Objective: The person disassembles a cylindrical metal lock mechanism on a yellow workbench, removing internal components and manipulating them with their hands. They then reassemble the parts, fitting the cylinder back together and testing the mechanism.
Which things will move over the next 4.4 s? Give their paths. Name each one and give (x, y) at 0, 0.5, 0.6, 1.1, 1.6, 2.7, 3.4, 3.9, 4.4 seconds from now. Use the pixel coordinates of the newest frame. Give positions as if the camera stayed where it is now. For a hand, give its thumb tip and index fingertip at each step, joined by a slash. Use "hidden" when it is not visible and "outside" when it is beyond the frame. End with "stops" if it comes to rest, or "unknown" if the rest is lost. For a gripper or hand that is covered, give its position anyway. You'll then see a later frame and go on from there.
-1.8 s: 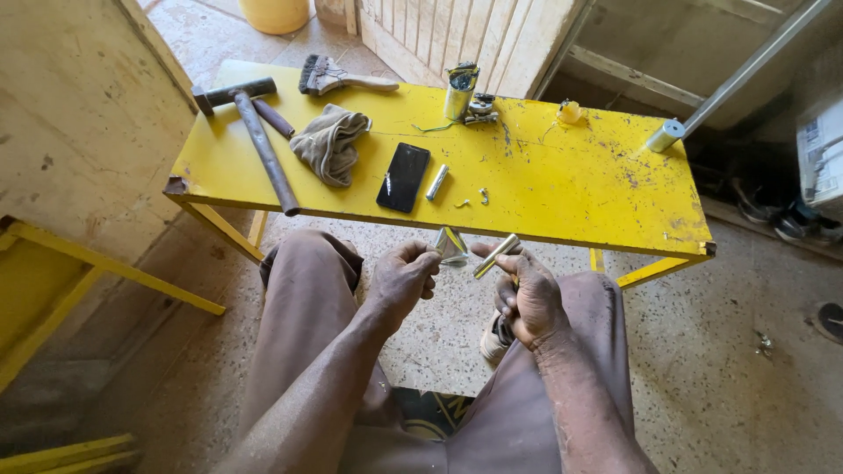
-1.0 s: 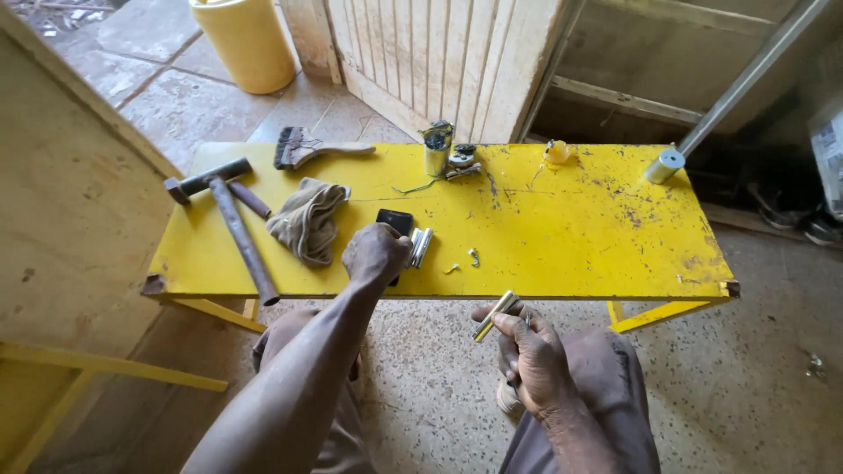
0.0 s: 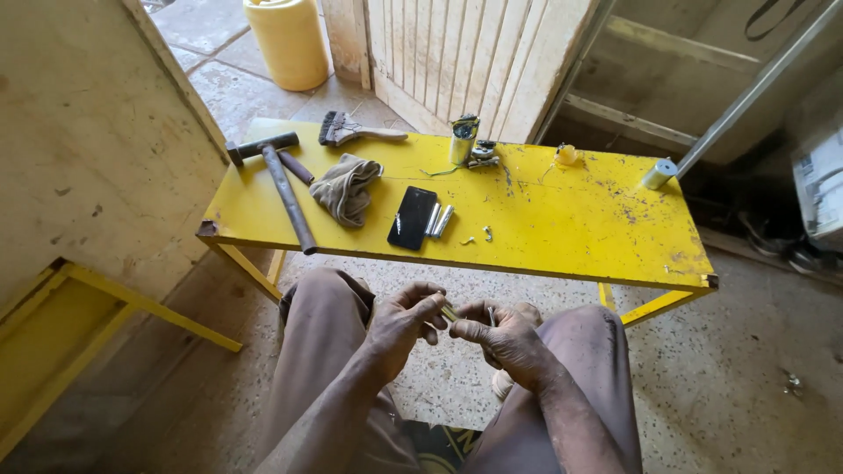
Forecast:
small metal blade tool: (493, 316) (498, 314) (498, 313) (502, 306) (500, 310) (480, 296) (468, 308) (460, 316) (458, 314)
left hand: (443, 300)/(445, 295) (389, 273)/(406, 309) (417, 278)/(420, 280) (435, 300)/(448, 294) (429, 298)/(441, 291) (450, 317)/(462, 300) (442, 311)/(445, 279) (435, 301)/(431, 275) (435, 296)/(435, 277)
right hand: (453, 326)/(455, 317) (460, 325)/(462, 309) (458, 322)/(464, 305) (468, 301)/(468, 307) (462, 311)/(464, 295) (481, 299)/(468, 287) (474, 305)/(474, 299) (462, 316)/(464, 312) (462, 316)/(458, 311)

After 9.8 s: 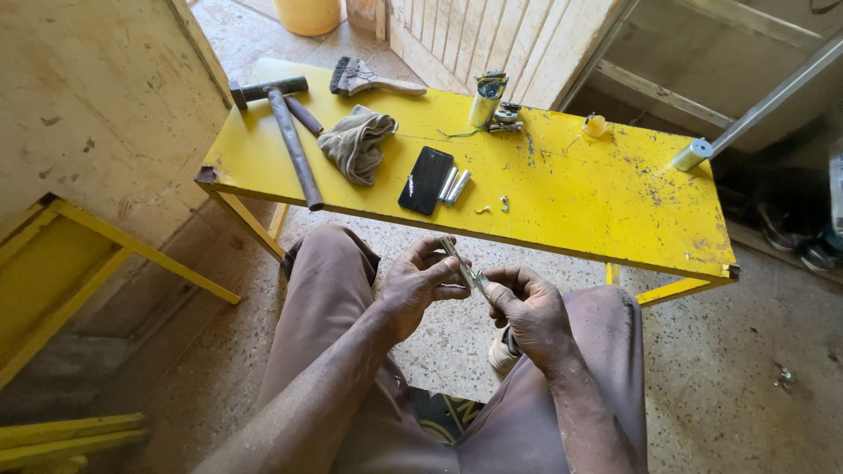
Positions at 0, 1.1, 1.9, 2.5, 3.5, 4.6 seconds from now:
shiny metal cylinder: (457, 263) (458, 265) (495, 289) (491, 285) (487, 285) (466, 279)
small metal blade tool: (481, 283) (494, 283) (535, 276) (537, 275) (533, 276) hidden
left hand: (455, 258)/(452, 240) (456, 261)/(456, 241) (480, 303)/(486, 292) (486, 312)/(478, 288) (478, 295)/(478, 289) (469, 283)/(468, 274)
right hand: (486, 287)/(486, 279) (498, 283)/(496, 275) (513, 257)/(511, 273) (509, 258)/(508, 269) (504, 262)/(504, 272) (513, 271)/(502, 271)

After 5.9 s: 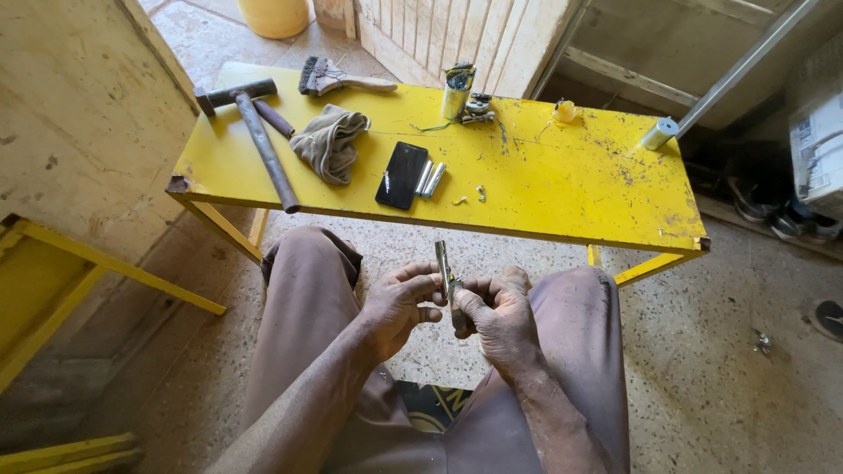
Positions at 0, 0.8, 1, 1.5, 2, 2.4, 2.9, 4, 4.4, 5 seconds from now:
small metal blade tool: (456, 300) (466, 303) (465, 303) (465, 301) (464, 300) (464, 299) (465, 296) (468, 290) (467, 291) (479, 283)
right hand: (454, 290)/(457, 291) (465, 292)/(467, 287) (464, 291)/(464, 286) (462, 288)/(464, 285) (461, 288)/(461, 283) (462, 285)/(462, 281) (461, 284)/(464, 275) (468, 276)/(473, 272) (466, 276)/(471, 271) (485, 275)/(482, 272)

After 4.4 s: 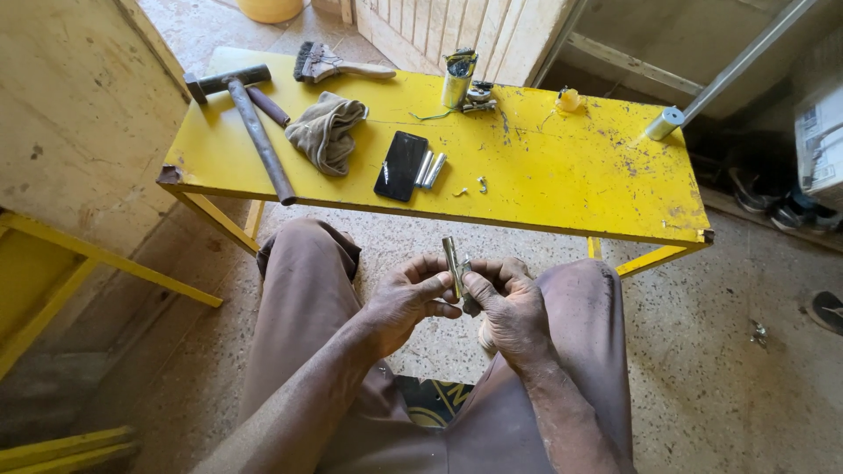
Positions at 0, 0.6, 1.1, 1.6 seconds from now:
shiny metal cylinder: (453, 266) (455, 265) (470, 288) (474, 284)
small metal blade tool: (469, 286) (482, 278) (511, 266) (516, 266)
left hand: (451, 276)/(455, 268) (450, 275)/(459, 267) (462, 283)/(471, 280) (465, 287)/(466, 286)
right hand: (468, 270)/(473, 265) (488, 270)/(485, 266) (478, 252)/(482, 260) (488, 250)/(489, 256)

